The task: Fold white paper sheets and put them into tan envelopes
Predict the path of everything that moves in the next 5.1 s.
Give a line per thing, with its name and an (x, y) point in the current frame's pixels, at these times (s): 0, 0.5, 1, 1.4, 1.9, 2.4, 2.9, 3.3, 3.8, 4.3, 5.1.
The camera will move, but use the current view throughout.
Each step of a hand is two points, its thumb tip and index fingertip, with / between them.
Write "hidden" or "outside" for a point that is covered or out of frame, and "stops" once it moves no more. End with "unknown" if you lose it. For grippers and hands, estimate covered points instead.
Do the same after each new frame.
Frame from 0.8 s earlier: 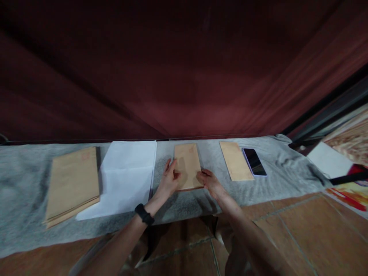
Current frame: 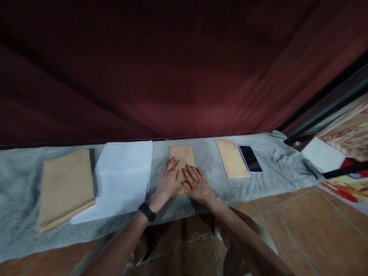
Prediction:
left hand: (177, 172)/(180, 162) (185, 175)/(187, 164) (184, 194)/(188, 178) (182, 189)/(187, 179) (178, 189)/(180, 174) (174, 188)/(176, 173) (191, 204)/(191, 184) (184, 200)/(189, 183) (183, 181)/(186, 169) (189, 161)/(189, 151) (193, 167)/(196, 158)
right hand: (184, 184)/(183, 171) (191, 190)/(186, 175) (194, 192)/(188, 180) (192, 186)/(186, 178) (180, 203)/(184, 183) (189, 196)/(191, 178) (189, 192)/(188, 178) (183, 197)/(184, 179) (186, 196)/(186, 180) (184, 197)/(186, 179) (194, 199)/(188, 183)

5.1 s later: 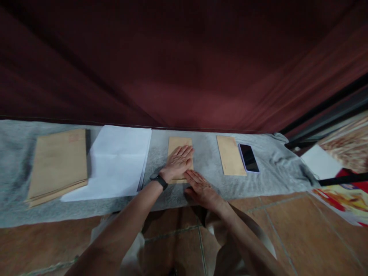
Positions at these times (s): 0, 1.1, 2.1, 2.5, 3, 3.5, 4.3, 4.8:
tan envelope: (181, 159) (181, 159) (191, 148) (171, 154) (176, 160) (178, 161) stops
left hand: (190, 159)/(194, 151) (176, 174)/(179, 162) (172, 162)/(165, 150) (168, 159)/(167, 155) (171, 162)/(168, 149) (171, 161)/(171, 147) (183, 149)/(184, 140) (185, 165)/(188, 154)
right hand: (187, 190)/(184, 175) (179, 187)/(179, 172) (194, 163)/(190, 156) (187, 166)/(182, 166) (190, 177)/(192, 176) (191, 179)/(193, 168) (182, 181)/(184, 168) (190, 177)/(186, 169)

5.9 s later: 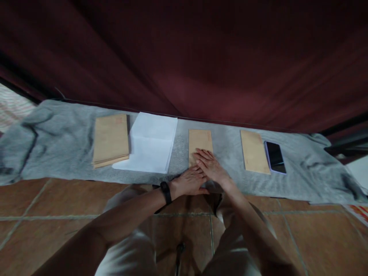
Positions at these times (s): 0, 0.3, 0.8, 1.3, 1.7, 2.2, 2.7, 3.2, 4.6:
left hand: (209, 194)/(211, 178) (209, 193)/(211, 177) (210, 195)/(212, 178) (206, 197)/(210, 176) (199, 164)/(204, 159) (198, 157)/(201, 145) (207, 141)/(208, 134) (207, 144)/(211, 138) (200, 166)/(202, 155)
right hand: (197, 161)/(193, 155) (193, 164)/(188, 158) (198, 157)/(194, 149) (203, 154)/(204, 144) (203, 156)/(206, 146) (197, 165)/(200, 153) (196, 165)/(201, 152) (196, 172)/(197, 157) (212, 158)/(210, 158)

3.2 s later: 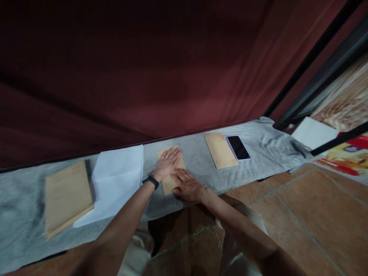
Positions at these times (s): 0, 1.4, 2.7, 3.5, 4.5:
tan envelope: (172, 169) (174, 168) (167, 153) (171, 149) (205, 139)
left hand: (178, 159)/(181, 152) (177, 184)/(176, 172) (171, 169)/(171, 165) (175, 169)/(174, 165) (177, 170)/(177, 167)
right hand: (173, 192)/(172, 176) (186, 171)/(185, 172) (184, 164)/(185, 163) (184, 163)/(187, 163) (211, 154)/(215, 158)

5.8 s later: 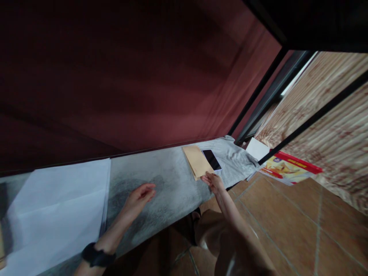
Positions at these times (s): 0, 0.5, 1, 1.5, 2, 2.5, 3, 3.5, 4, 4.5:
white paper sheet: (59, 215) (59, 215) (59, 215) (59, 215) (59, 215) (59, 215) (59, 215) (59, 215) (51, 217) (49, 218)
left hand: (156, 191)/(155, 188) (157, 193)/(157, 190) (160, 195)/(159, 192) (159, 195)/(160, 193) (158, 195)/(159, 193) (156, 193)/(158, 191) (155, 195)/(159, 194) (121, 193)/(122, 183) (109, 203)/(89, 193) (106, 206)/(92, 193)
right hand: (205, 173)/(207, 175) (204, 173)/(205, 176) (204, 174)/(206, 176) (204, 173)/(204, 176) (209, 170)/(207, 171) (201, 177)/(199, 173) (202, 178)/(199, 175) (192, 176)/(190, 171) (149, 193)/(143, 190) (134, 197)/(131, 196)

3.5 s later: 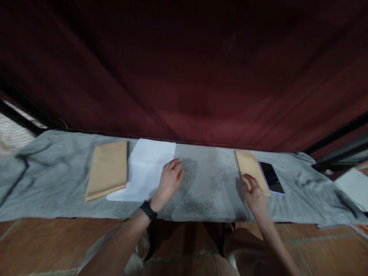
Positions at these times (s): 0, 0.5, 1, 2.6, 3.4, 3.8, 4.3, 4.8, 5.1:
white paper sheet: (148, 169) (148, 169) (147, 169) (203, 175) stops
left hand: (181, 171)/(183, 164) (172, 175)/(162, 162) (170, 176)/(163, 163) (200, 180)/(202, 170) (209, 187)/(210, 178) (207, 189)/(208, 180) (198, 181)/(198, 168) (191, 174)/(190, 161) (201, 174)/(203, 164)
right hand: (244, 184)/(242, 177) (200, 181)/(196, 177) (189, 179)/(186, 177) (220, 170)/(221, 171) (220, 170)/(220, 164) (203, 175)/(200, 169) (206, 177)/(207, 167) (212, 175)/(215, 165) (202, 178)/(202, 167)

